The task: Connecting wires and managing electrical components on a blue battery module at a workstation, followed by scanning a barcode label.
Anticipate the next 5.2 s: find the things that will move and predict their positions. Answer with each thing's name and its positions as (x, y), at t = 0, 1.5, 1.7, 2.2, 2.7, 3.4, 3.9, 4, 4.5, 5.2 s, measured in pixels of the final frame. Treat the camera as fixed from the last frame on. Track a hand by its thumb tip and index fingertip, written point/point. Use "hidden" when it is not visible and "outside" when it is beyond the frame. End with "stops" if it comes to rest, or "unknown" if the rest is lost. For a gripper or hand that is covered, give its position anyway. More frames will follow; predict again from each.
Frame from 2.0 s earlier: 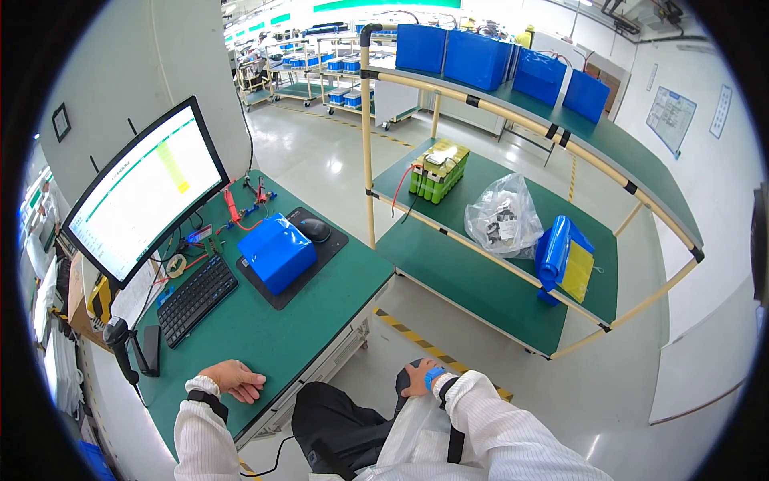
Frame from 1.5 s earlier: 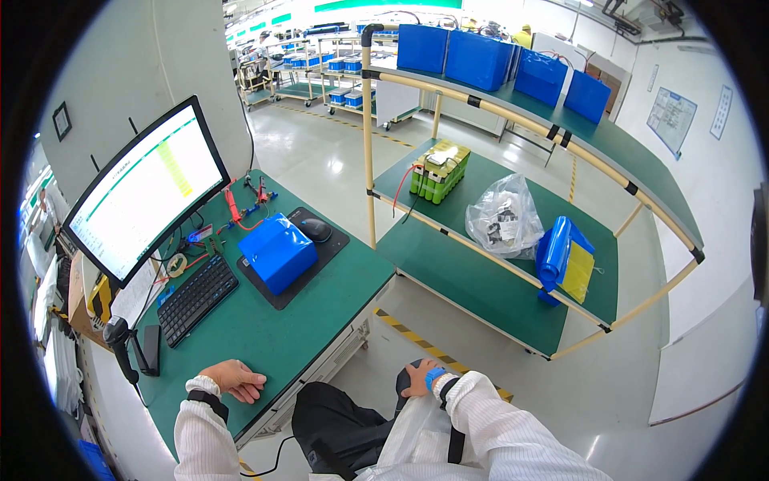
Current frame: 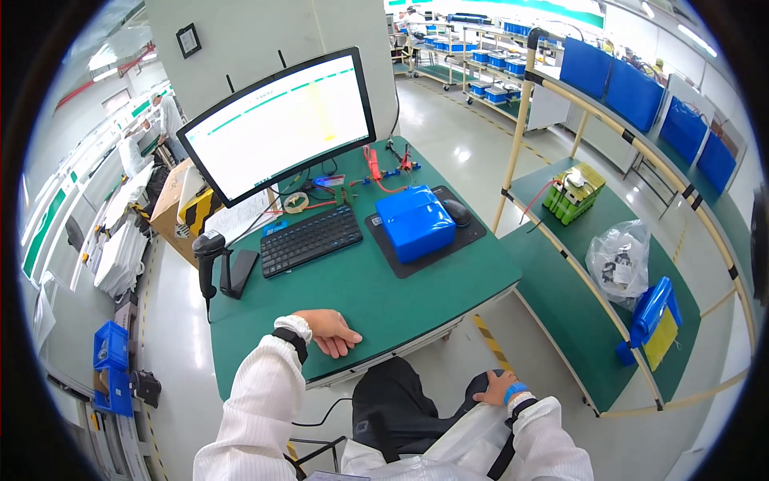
left hand: (362, 338)/(349, 347) (347, 335)/(336, 341) (348, 334)/(336, 341) (347, 334)/(335, 340) (348, 334)/(336, 340) (354, 337)/(341, 345) stops

